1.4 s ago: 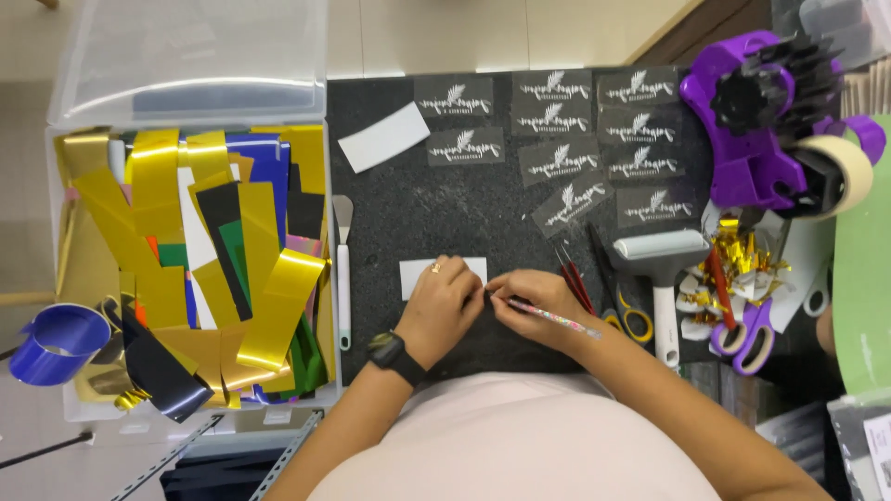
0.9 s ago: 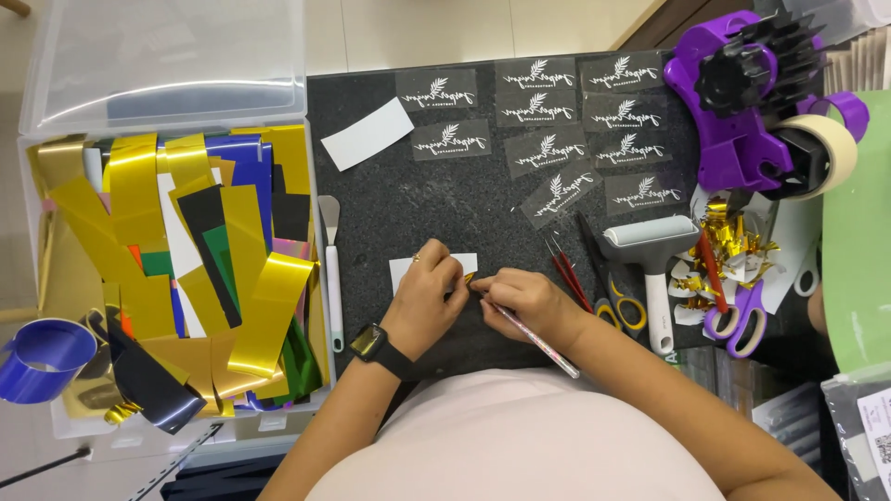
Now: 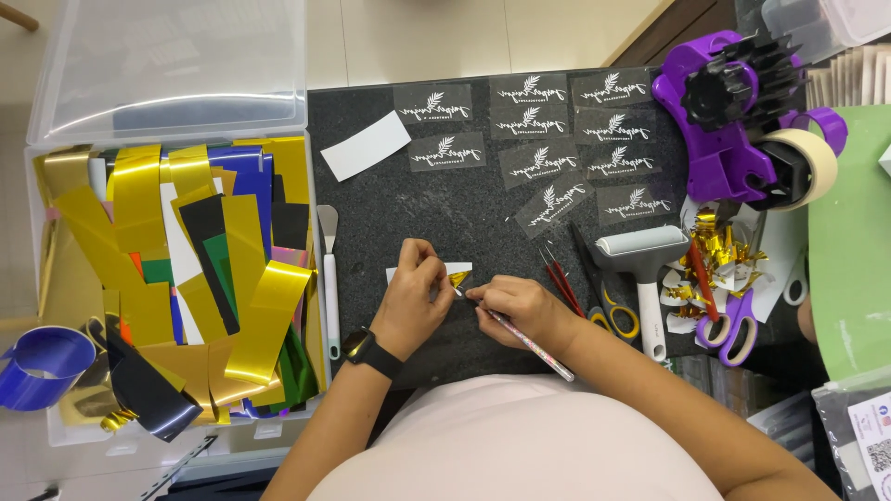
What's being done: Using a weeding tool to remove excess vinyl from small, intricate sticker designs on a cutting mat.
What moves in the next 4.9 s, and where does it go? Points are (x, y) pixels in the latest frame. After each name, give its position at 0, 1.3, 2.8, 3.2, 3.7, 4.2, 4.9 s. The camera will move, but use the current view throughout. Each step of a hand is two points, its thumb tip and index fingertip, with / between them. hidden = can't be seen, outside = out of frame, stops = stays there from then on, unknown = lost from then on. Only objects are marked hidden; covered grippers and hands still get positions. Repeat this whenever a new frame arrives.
pink patterned weeding pen: (523, 338) (653, 158) (499, 303) (504, 310) (498, 304) stops
gold and white excess vinyl piece: (457, 276) (455, 280) (455, 275) (459, 269) (460, 268) (444, 275) (436, 279)
left hand: (443, 280)/(439, 284) (445, 287)/(442, 292) (463, 281)/(456, 278) (459, 275)/(453, 282) (453, 272)/(452, 281) (437, 281)/(430, 288) (428, 287)/(423, 294)
right hand: (476, 306)/(486, 313) (604, 146)/(599, 93) (498, 289)/(475, 290) (495, 289)/(472, 287) (498, 280)/(473, 281) stops

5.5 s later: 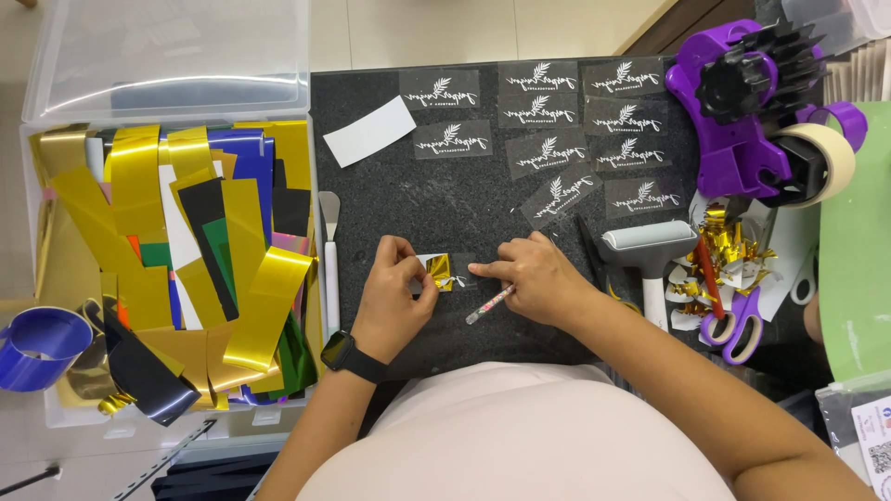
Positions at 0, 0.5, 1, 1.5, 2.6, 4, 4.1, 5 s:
pink patterned weeding pen: (503, 295) (502, 295) (503, 296) (502, 297) (497, 334) (491, 336) (491, 336) (480, 342)
clear sticker sheet with white leaf logo: (436, 273) (433, 273) (432, 274) (432, 275) (440, 291) (439, 297) (439, 297) (443, 306)
left hand: (425, 278)/(420, 286) (420, 279)/(415, 285) (416, 282)/(412, 291) (413, 289)/(410, 300) (422, 297)/(416, 306) (414, 287)/(412, 302) (414, 289)/(412, 304) (452, 271)/(426, 283)
right hand: (507, 273)/(475, 271) (508, 274)/(476, 271) (507, 273)/(475, 271) (507, 275)/(476, 271) (479, 295)/(459, 294) (486, 302)/(456, 291) (486, 302)/(456, 291) (470, 313)/(453, 303)

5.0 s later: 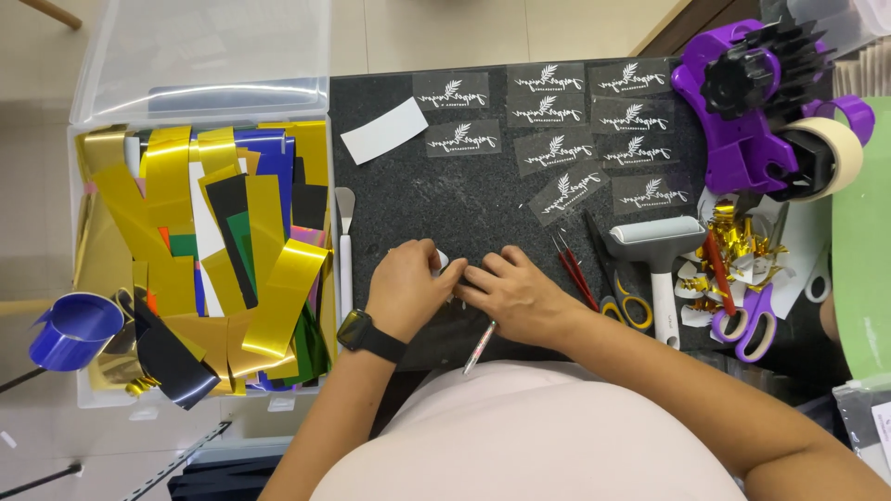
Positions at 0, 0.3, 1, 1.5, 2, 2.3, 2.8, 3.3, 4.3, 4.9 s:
pink patterned weeding pen: (489, 333) (491, 330) (498, 313) (497, 308) (496, 305) (495, 305) (496, 303) stops
clear sticker sheet with white leaf logo: (452, 296) (453, 292) (455, 264) (452, 262) (450, 263) (450, 264) stops
gold and white excess vinyl piece: (441, 260) (452, 273) (453, 237) (447, 239) (444, 241) (443, 241) (445, 239) (445, 238) (437, 248) (436, 249)
left hand: (462, 262)/(436, 274) (447, 266)/(441, 270) (450, 253)/(448, 254) (438, 249)/(439, 265) (433, 250)/(436, 267) (430, 249)/(433, 268) (431, 248)/(434, 240) (437, 242)/(434, 251) (428, 242)/(424, 249) (431, 242)/(426, 248)
right hand: (479, 304)/(463, 294) (483, 298)/(458, 286) (494, 276)/(469, 263) (487, 269)/(464, 260) stops

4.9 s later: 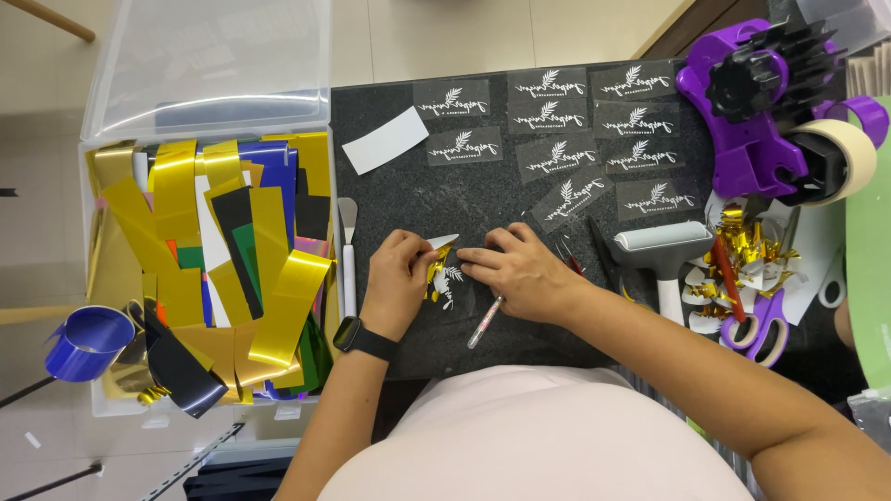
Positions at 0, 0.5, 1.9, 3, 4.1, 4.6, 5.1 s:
gold and white excess vinyl piece: (439, 257) (441, 253) (439, 260) (446, 252) (459, 258) (451, 264) (434, 267)
left hand: (434, 250)/(429, 256) (433, 252)/(429, 260) (427, 248)/(425, 258) (432, 240)/(442, 245) (456, 260)/(452, 263) (442, 274)/(438, 276) (421, 276)/(418, 279)

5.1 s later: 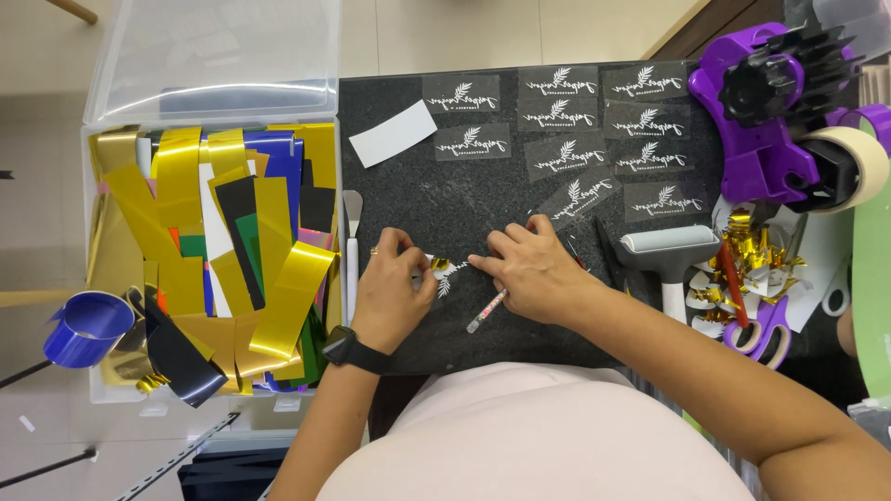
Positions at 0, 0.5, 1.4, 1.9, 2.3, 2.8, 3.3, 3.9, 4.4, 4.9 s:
pink patterned weeding pen: (497, 299) (496, 301) (499, 345) (499, 344) (504, 349) (501, 331) (498, 346) (481, 353) (474, 342) (482, 347)
clear sticker sheet with white leaf logo: (444, 276) (441, 278) (452, 287) (452, 287) (441, 294) (451, 289) (453, 277) (449, 270) stops
gold and white excess vinyl piece: (439, 263) (432, 267) (448, 271) (445, 262) (406, 243) (403, 265) (423, 286) (427, 271) (411, 262) (441, 202)
left hand: (425, 272)/(422, 275) (419, 277)/(417, 282) (440, 265)/(439, 276) (435, 261)/(434, 273) (399, 235)/(398, 239) (436, 327)/(436, 273) (419, 292)/(428, 283) (422, 268)/(426, 264) (408, 268)/(411, 266) (449, 208)/(447, 202)
right hand: (498, 275)/(477, 261) (498, 275)/(476, 261) (488, 310)/(469, 298) (494, 313)/(470, 298) (498, 316)/(472, 301) (489, 295)/(482, 290) (483, 308)/(467, 302) (477, 321)/(450, 308) stops

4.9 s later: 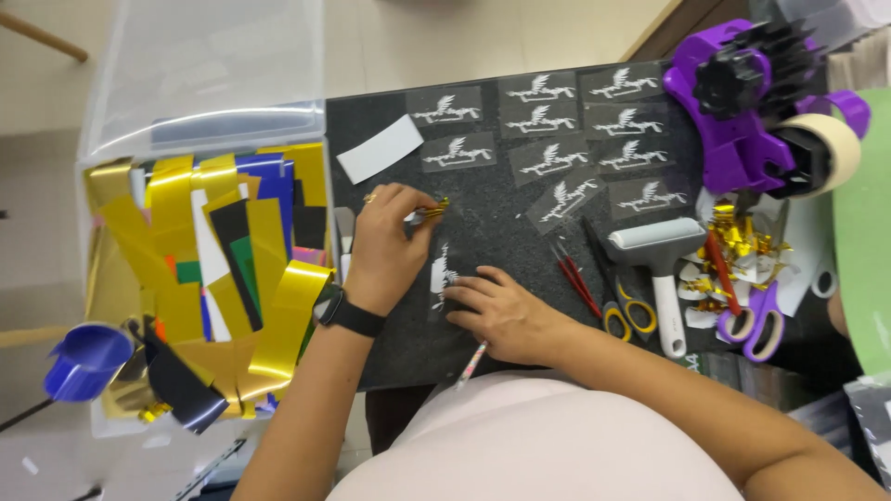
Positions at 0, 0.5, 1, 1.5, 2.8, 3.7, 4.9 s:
pink patterned weeding pen: (479, 352) (485, 357) (492, 361) (557, 289) (506, 327) stops
clear sticker sheet with white leaf logo: (443, 277) (453, 267) (454, 300) (434, 295) stops
gold and white excess vinyl piece: (429, 212) (775, 253) (713, 259) stops
left hand: (436, 217)/(434, 211) (738, 253)/(758, 258) (474, 246)/(497, 257) (451, 309)/(433, 278) (429, 292)/(422, 283) (436, 295)/(435, 290) (441, 303)/(440, 300)
right hand: (469, 323)/(451, 318) (495, 304)/(488, 319) (488, 334)/(472, 323) (509, 261)/(492, 254) (451, 305)/(463, 315) stops

